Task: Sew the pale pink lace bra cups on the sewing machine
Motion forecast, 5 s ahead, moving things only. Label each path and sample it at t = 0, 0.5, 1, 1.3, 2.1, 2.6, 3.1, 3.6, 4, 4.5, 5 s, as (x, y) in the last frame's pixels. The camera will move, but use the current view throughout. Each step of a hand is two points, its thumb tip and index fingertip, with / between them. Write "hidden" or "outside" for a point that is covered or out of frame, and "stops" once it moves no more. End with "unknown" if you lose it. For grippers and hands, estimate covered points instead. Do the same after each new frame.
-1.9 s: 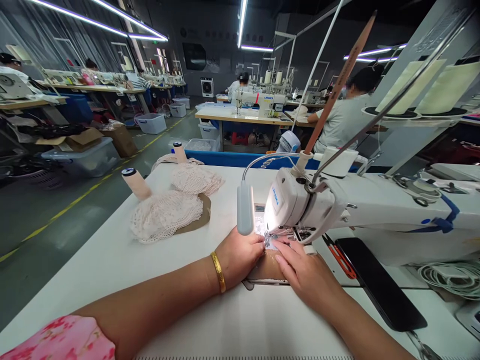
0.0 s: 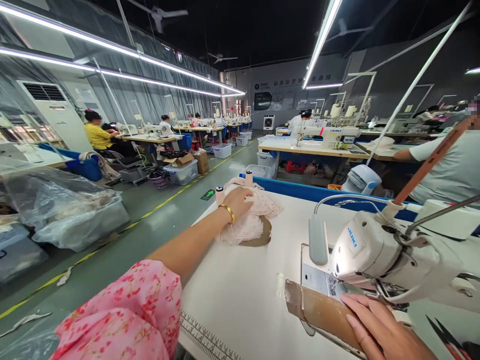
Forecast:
pale pink lace bra cup: (241, 228) (271, 260) (347, 343) (342, 346) (333, 337) (336, 339) (338, 336) (333, 334) (339, 331) (340, 325) (339, 322)
right hand: (360, 326)/(336, 308) (353, 320)/(335, 304) (350, 337)/(321, 307) (348, 324)/(338, 304) (346, 316)/(341, 303) (346, 314)/(345, 314) (349, 312)/(356, 329) (348, 303)/(350, 313) (350, 305)/(342, 304) (354, 305)/(336, 294) (354, 302)/(337, 293)

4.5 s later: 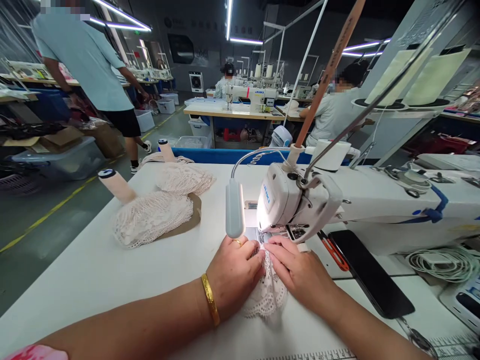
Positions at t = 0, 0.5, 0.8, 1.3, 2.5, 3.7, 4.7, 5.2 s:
pale pink lace bra cup: (265, 282) (265, 279) (265, 275) (267, 255) (269, 253) (265, 241) (261, 243) (261, 236)
left hand: (262, 261)/(265, 257) (261, 260)/(264, 253) (260, 260)/(263, 253) (249, 265)/(256, 272) (271, 267)/(264, 273) (265, 246)/(258, 259) (255, 262)/(261, 266) (254, 251)/(258, 256)
right hand: (275, 253)/(263, 249) (275, 251)/(264, 248) (277, 251)/(264, 244) (279, 265)/(270, 269) (278, 256)/(272, 262) (279, 247)/(271, 247) (286, 263)/(265, 260) (285, 259)/(265, 256)

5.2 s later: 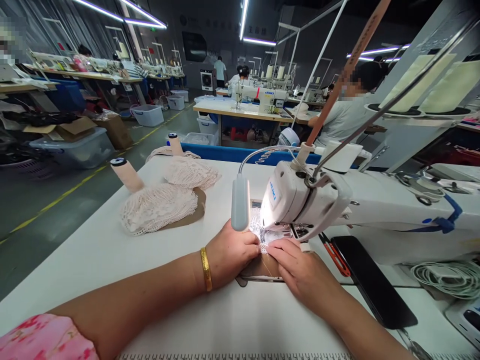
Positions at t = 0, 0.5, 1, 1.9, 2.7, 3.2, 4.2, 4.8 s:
pale pink lace bra cup: (263, 234) (260, 227) (269, 264) (266, 256) (264, 242) (262, 233) (246, 247) (244, 264)
left hand: (255, 248)/(259, 253) (256, 246)/(253, 240) (251, 248)/(251, 254) (256, 254)/(256, 257) (251, 267)/(258, 271) (256, 247)/(257, 253) (246, 234)/(241, 240) (242, 251)/(242, 249)
right hand: (285, 259)/(266, 254) (284, 255)/(266, 243) (293, 255)/(276, 257) (284, 262)/(265, 259) (282, 266)/(265, 267) (285, 256)/(265, 249) (270, 259)/(254, 249) (257, 264)/(259, 259)

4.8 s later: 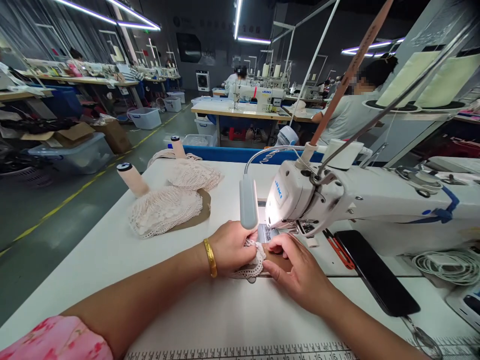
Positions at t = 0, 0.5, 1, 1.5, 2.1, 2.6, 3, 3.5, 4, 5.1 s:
pale pink lace bra cup: (253, 260) (261, 259) (262, 261) (263, 261) (264, 263) (264, 265) (264, 266) (266, 259) (271, 257) (269, 250)
left hand: (250, 248)/(249, 246) (265, 251)/(262, 254) (265, 252)/(268, 257) (267, 251)/(269, 255) (269, 253)/(271, 253) (272, 252)/(265, 253) (270, 254)/(273, 247) (266, 245)/(262, 246) (273, 251)/(269, 258) (267, 250)/(265, 251)
right hand: (265, 260)/(267, 255) (273, 249)/(271, 248) (273, 251)/(273, 255) (276, 248)/(275, 254) (278, 248)/(278, 258) (278, 248)/(276, 256) (277, 248)/(276, 258) (276, 245)/(281, 256) (280, 244)/(274, 251) (284, 245)/(271, 239)

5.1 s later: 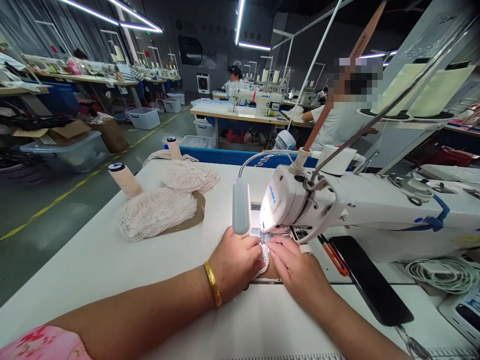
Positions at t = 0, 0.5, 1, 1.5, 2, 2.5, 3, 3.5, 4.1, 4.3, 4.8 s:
pale pink lace bra cup: (263, 256) (263, 251) (262, 240) (260, 240) (261, 248) (260, 242) (259, 241) (260, 231) (263, 258) (264, 257) (273, 246)
left hand: (260, 256)/(259, 257) (262, 256)/(257, 257) (246, 245)/(254, 249) (253, 245)/(258, 252) (260, 266)/(264, 275) (257, 257)/(263, 262) (258, 259)/(262, 263) unknown
right hand: (278, 251)/(265, 244) (278, 250)/(266, 242) (274, 245)/(269, 250) (271, 244)/(268, 252) (277, 263)/(266, 263) (279, 258)/(266, 257) (279, 257)/(266, 255) (276, 253)/(266, 249) (279, 255)/(272, 250) (280, 259)/(271, 256) (288, 268)/(270, 267)

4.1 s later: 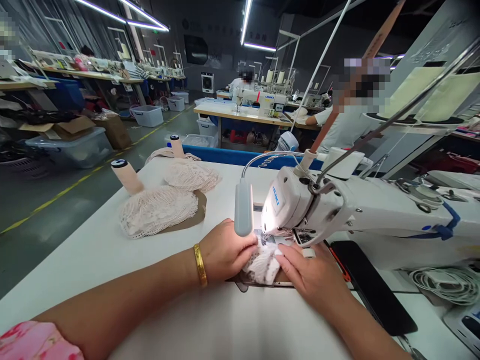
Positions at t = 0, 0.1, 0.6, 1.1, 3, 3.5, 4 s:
pale pink lace bra cup: (263, 260) (264, 259) (274, 248) (273, 251) (259, 218) (257, 219) (184, 168)
left hand: (254, 244)/(250, 251) (253, 244)/(255, 249) (258, 264)/(266, 269) (258, 266)/(264, 269) (257, 192)/(256, 195) (260, 189)/(257, 189) (184, 150)/(180, 146)
right hand: (279, 258)/(273, 252) (281, 262)/(272, 258) (289, 272)/(270, 270) (286, 269)/(273, 273) (283, 264)/(263, 260) (280, 263)/(263, 253) (283, 267)/(262, 260)

